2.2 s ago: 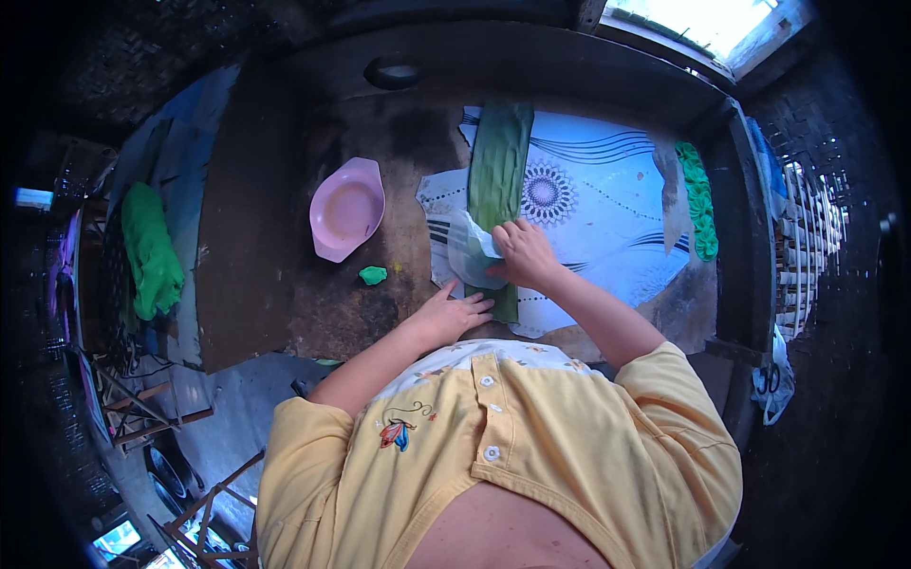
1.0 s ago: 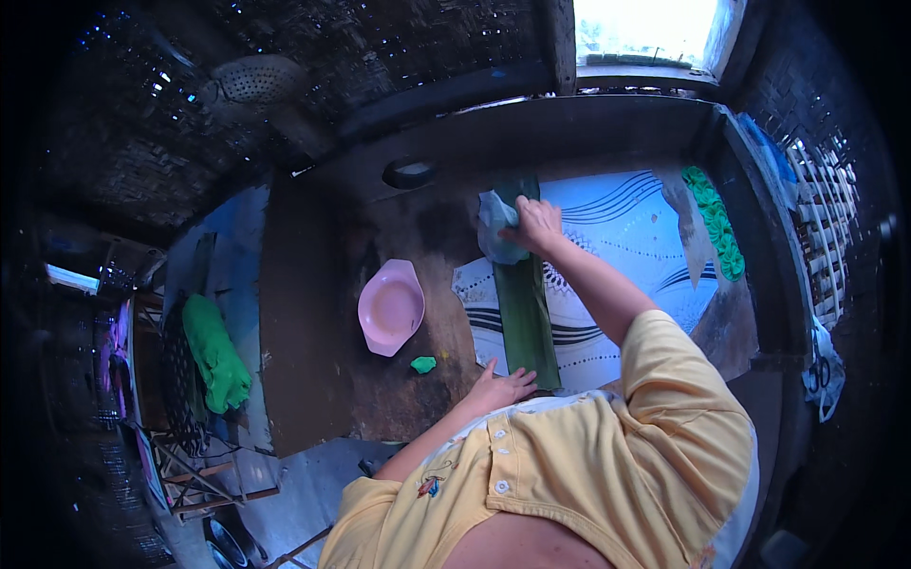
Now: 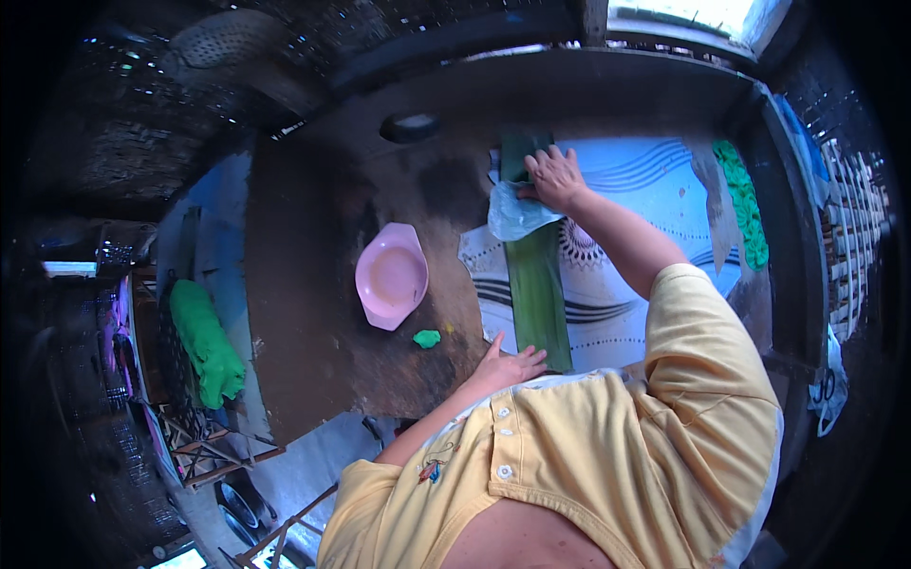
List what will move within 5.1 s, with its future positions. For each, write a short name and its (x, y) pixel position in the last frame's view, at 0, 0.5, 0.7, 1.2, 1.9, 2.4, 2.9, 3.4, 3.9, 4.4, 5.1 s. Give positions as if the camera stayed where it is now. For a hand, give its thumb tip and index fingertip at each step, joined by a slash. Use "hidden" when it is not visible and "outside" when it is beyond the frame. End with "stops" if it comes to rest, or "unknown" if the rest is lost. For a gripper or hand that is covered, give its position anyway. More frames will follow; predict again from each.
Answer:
clear round plastic sheet: (518, 212) (508, 293) (543, 370) (481, 513) (506, 539) (502, 533) (505, 528) (513, 518) (508, 418) (487, 390) (483, 402)
green dough piece: hidden (537, 208) (573, 255) (549, 291) (518, 303) (517, 302) (518, 304) (519, 303) (512, 273) (536, 273) (547, 271)
left hand: (524, 380)/(540, 364) (518, 293)/(501, 267) (513, 283)/(500, 254) (558, 297)/(538, 222) (529, 311)/(525, 258) (529, 311)/(526, 259) (530, 308)/(524, 258) (532, 310)/(525, 261) (499, 275)/(487, 267) (512, 285)/(509, 278) (519, 292)/(509, 283)
right hand: (522, 193)/(532, 167) (529, 189)/(547, 187) (588, 206)/(576, 216) (542, 297)/(542, 254) (550, 332)/(546, 316) (546, 332)/(536, 314) (542, 332)/(542, 322) (537, 321)/(542, 319) (560, 289)/(561, 267) (523, 334)/(521, 273) (547, 299)/(537, 265)

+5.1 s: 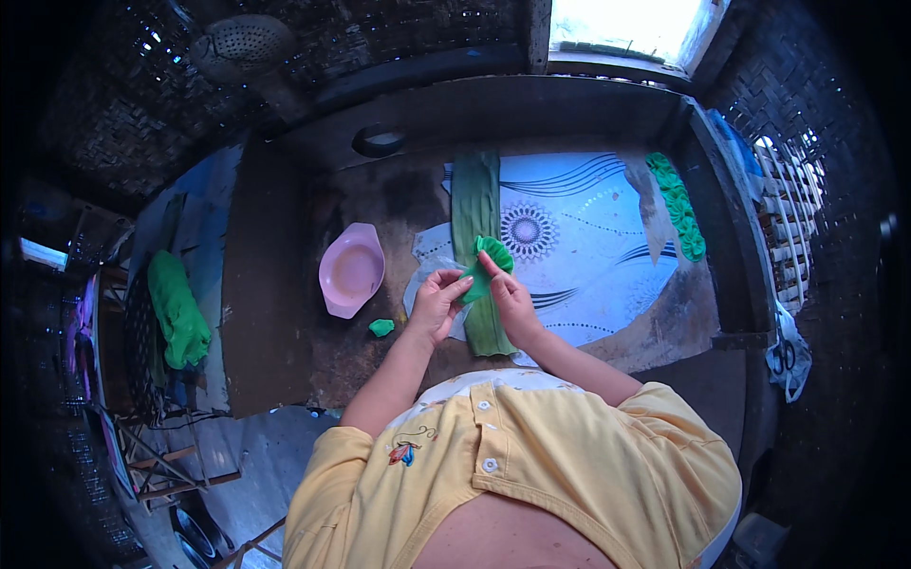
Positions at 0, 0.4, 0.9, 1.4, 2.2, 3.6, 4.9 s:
clear round plastic sheet: (428, 284) (446, 300) (431, 293) stops
green dough piece: (491, 259) (499, 243) (490, 310) (479, 291) (472, 260) (479, 274) (482, 270)
small green dough scrap: hidden (448, 287) (431, 276) stops
left hand: (466, 280)/(458, 274) (453, 272)/(444, 262) (461, 257)/(488, 289) (447, 251)/(479, 273) (404, 244)/(452, 247) (474, 296)/(475, 265) (487, 278)/(464, 241)
right hand: (491, 279)/(482, 255) (542, 246)/(503, 232) (481, 283)/(481, 251) (496, 260)/(483, 263) (503, 245)/(498, 243) (498, 295)/(497, 280) (494, 274)/(493, 222)

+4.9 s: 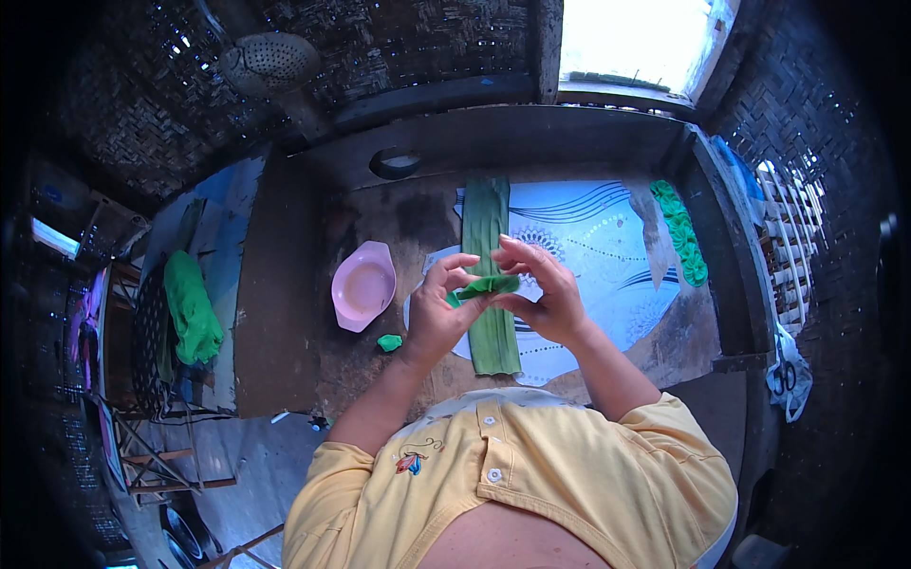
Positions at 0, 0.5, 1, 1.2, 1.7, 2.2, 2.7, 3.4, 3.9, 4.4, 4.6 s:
green dough piece: (488, 286) (498, 272) (563, 251) stops
green dough piece: (389, 343) (389, 343) (389, 343) (389, 343) (389, 343) (429, 305) hidden hidden (406, 307) (433, 328) (451, 322)
left hand: (493, 297)/(473, 261) (470, 274)/(448, 246) (399, 287)/(390, 278) (416, 311)/(408, 301) (387, 357)/(382, 336) (443, 302)/(436, 291) (400, 282)/(405, 256) (340, 302)/(341, 230) (342, 285)/(361, 203) (413, 351)/(423, 225) (437, 377)/(453, 269)
right hand: (500, 292)/(500, 242) (509, 261)/(515, 224) (582, 251)/(588, 232) (549, 262)/(546, 246) (441, 300)/(444, 281) (443, 284)/(434, 283) (459, 245)/(455, 256) (357, 335)/(357, 194) (373, 338)/(343, 220) (455, 372)/(415, 260) (486, 412)/(446, 328)

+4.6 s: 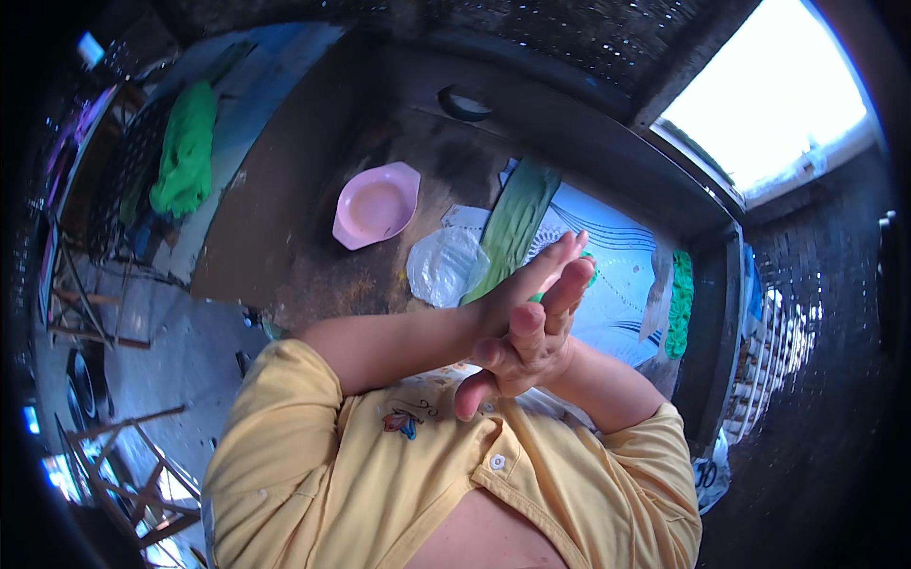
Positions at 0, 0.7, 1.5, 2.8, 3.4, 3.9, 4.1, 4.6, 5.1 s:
clear round plastic sheet: (447, 266) (447, 266) (484, 270) (467, 285) (490, 220) (465, 290) (478, 263) (504, 208) (501, 267)
green dough piece: (535, 300) (484, 273) (511, 270) hidden hidden hidden hidden hidden (527, 262)
left hand: (474, 348)/(554, 246) (484, 205)/(529, 225) (490, 241)/(478, 232) (436, 359)/(454, 360) (431, 360)/(448, 357) (436, 359)/(451, 360) (434, 362)/(450, 361) (437, 350)/(458, 349) (474, 272)/(450, 237)
right hand: (491, 399)/(497, 298) (528, 234)/(525, 199) (498, 283)/(509, 268) (471, 311)/(498, 280) (497, 220)/(525, 204) (475, 285)/(498, 261) (485, 253)/(507, 230) (511, 194)/(532, 181) (539, 224)/(544, 235)

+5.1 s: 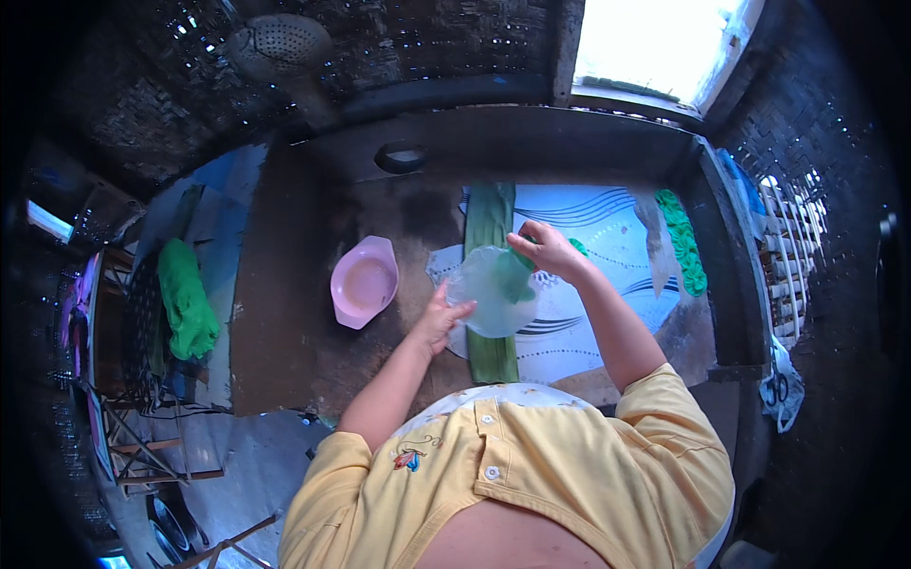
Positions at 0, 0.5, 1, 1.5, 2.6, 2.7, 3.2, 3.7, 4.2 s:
clear round plastic sheet: (492, 290) (459, 337) (461, 343) (466, 347) (456, 349) stops
green dough piece: (514, 275) (471, 295) (476, 268) (485, 264) (490, 336) (488, 334) (470, 278) (487, 296) (491, 286)
left hand: (471, 305)/(442, 281) (482, 288)/(446, 239) (457, 277)/(453, 263) (466, 289)/(461, 269) (465, 283)/(489, 310) (462, 283)/(485, 309) (425, 266)/(462, 266) (423, 262)/(470, 284) (475, 303)/(477, 282)
right hand: (507, 237)/(520, 243) (477, 285)/(488, 243) (458, 323)/(462, 263) (469, 322)/(476, 259) (477, 304)/(482, 270) (472, 310)/(481, 271) (497, 286)/(479, 292) (508, 284)/(503, 273) (498, 312)/(496, 269)

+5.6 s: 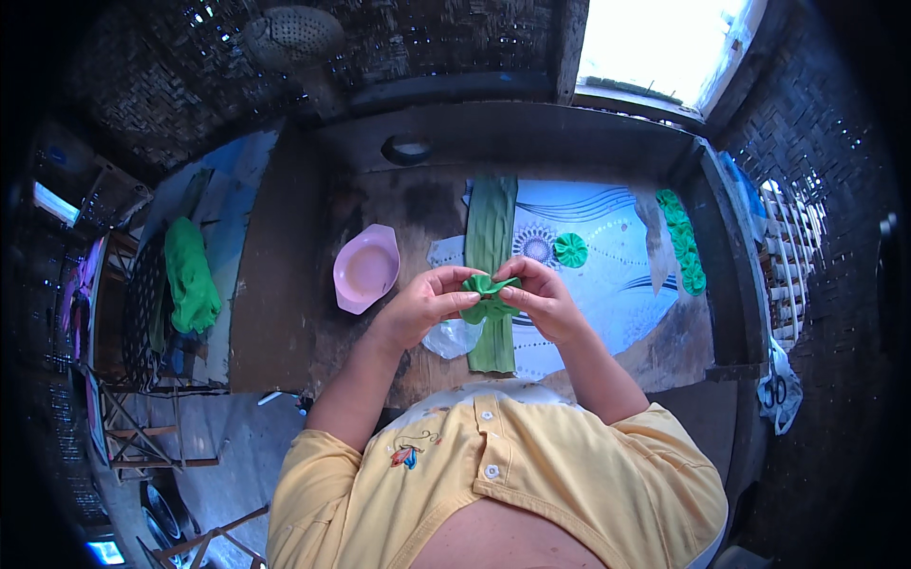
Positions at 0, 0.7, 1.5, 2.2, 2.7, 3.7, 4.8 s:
green dough piece: (488, 296) (491, 300) (494, 278) (489, 281) (495, 278) (500, 285) (487, 286)
left hand: (473, 296)/(484, 278) (471, 276)/(484, 255) (483, 289)/(462, 228) (487, 296)/(468, 229) (483, 287)/(454, 223) (444, 241)/(468, 247) (465, 267)/(477, 273)
right hand: (504, 293)/(498, 278) (495, 295)/(500, 280) (503, 272)/(500, 239) (500, 280)/(492, 252) (507, 266)/(504, 266) (508, 262)/(500, 261) (501, 272)/(495, 264)

